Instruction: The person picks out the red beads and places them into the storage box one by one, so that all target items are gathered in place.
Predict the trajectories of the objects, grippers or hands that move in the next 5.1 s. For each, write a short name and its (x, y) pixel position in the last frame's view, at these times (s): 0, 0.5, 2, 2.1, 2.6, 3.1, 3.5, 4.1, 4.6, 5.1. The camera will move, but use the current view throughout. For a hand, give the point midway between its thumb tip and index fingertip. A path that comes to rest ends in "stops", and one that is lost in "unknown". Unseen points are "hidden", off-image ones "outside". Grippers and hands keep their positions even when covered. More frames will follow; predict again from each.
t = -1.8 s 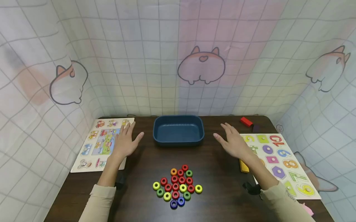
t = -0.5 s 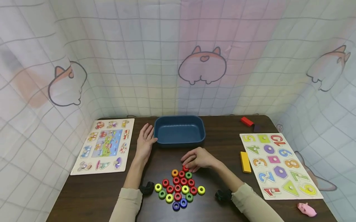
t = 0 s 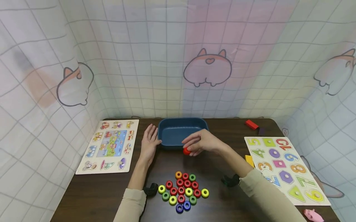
red ring bead: (186, 151) (173, 128) (167, 133) stops
red ring bead: (185, 176) (185, 176) (185, 177) (186, 177) (182, 163) (176, 131) (174, 132) stops
right hand: (185, 144) (173, 123) (184, 170) (184, 170) (180, 157) (175, 127) (175, 127) (185, 157) (184, 180) (184, 169)

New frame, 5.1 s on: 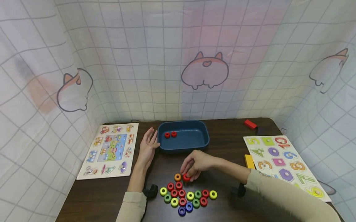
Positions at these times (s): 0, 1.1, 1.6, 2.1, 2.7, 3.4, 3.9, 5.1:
red ring bead: (186, 178) (177, 135) stops
red ring bead: (205, 194) (205, 194) (205, 194) (209, 194) (203, 169) (188, 131) (185, 132) (184, 133)
right hand: (184, 171) (178, 129) (194, 165) (203, 187) (196, 163) (186, 127) (185, 129) (199, 191)

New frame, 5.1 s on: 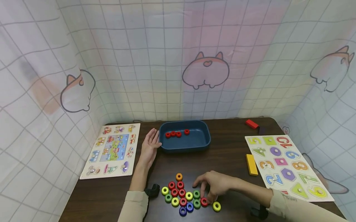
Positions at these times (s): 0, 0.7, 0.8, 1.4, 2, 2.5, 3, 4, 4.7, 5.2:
red ring bead: (204, 202) (199, 168) (198, 153) (193, 133) (188, 134) stops
red ring bead: (180, 185) (180, 185) (180, 185) (180, 185) (180, 185) (180, 185) (180, 185) (169, 144) stops
right hand: (200, 191) (195, 158) (194, 145) (190, 129) (187, 132) (180, 154) (177, 179) (168, 140) (167, 153) (169, 179)

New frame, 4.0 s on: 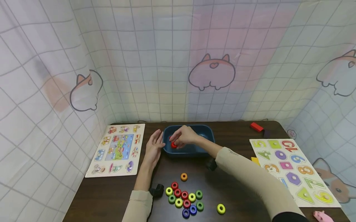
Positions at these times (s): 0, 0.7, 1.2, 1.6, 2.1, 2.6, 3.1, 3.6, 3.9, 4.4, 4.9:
red ring bead: (175, 186) (175, 186) (175, 186) (175, 185) (176, 147) (179, 143) stops
red ring bead: (178, 193) (178, 193) (178, 193) (178, 193) (178, 193) (178, 193) (178, 193) (177, 194) (177, 193) (179, 162) (186, 142)
right hand: (173, 141) (172, 153) (173, 180) (174, 178) (176, 143) (179, 138) (178, 155) (177, 187) (177, 186) (179, 156) (185, 138)

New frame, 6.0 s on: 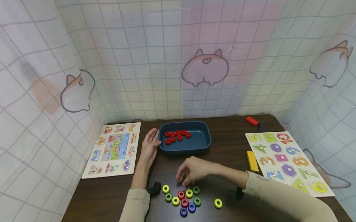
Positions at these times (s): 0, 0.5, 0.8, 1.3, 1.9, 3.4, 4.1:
red ring bead: (181, 195) (182, 195) (179, 185) (185, 136) stops
red ring bead: (185, 203) (185, 203) (185, 203) (185, 203) (185, 203) (184, 201) (190, 140)
right hand: (180, 179) (178, 187) (177, 176) (184, 132) (183, 133) (182, 192) (190, 135)

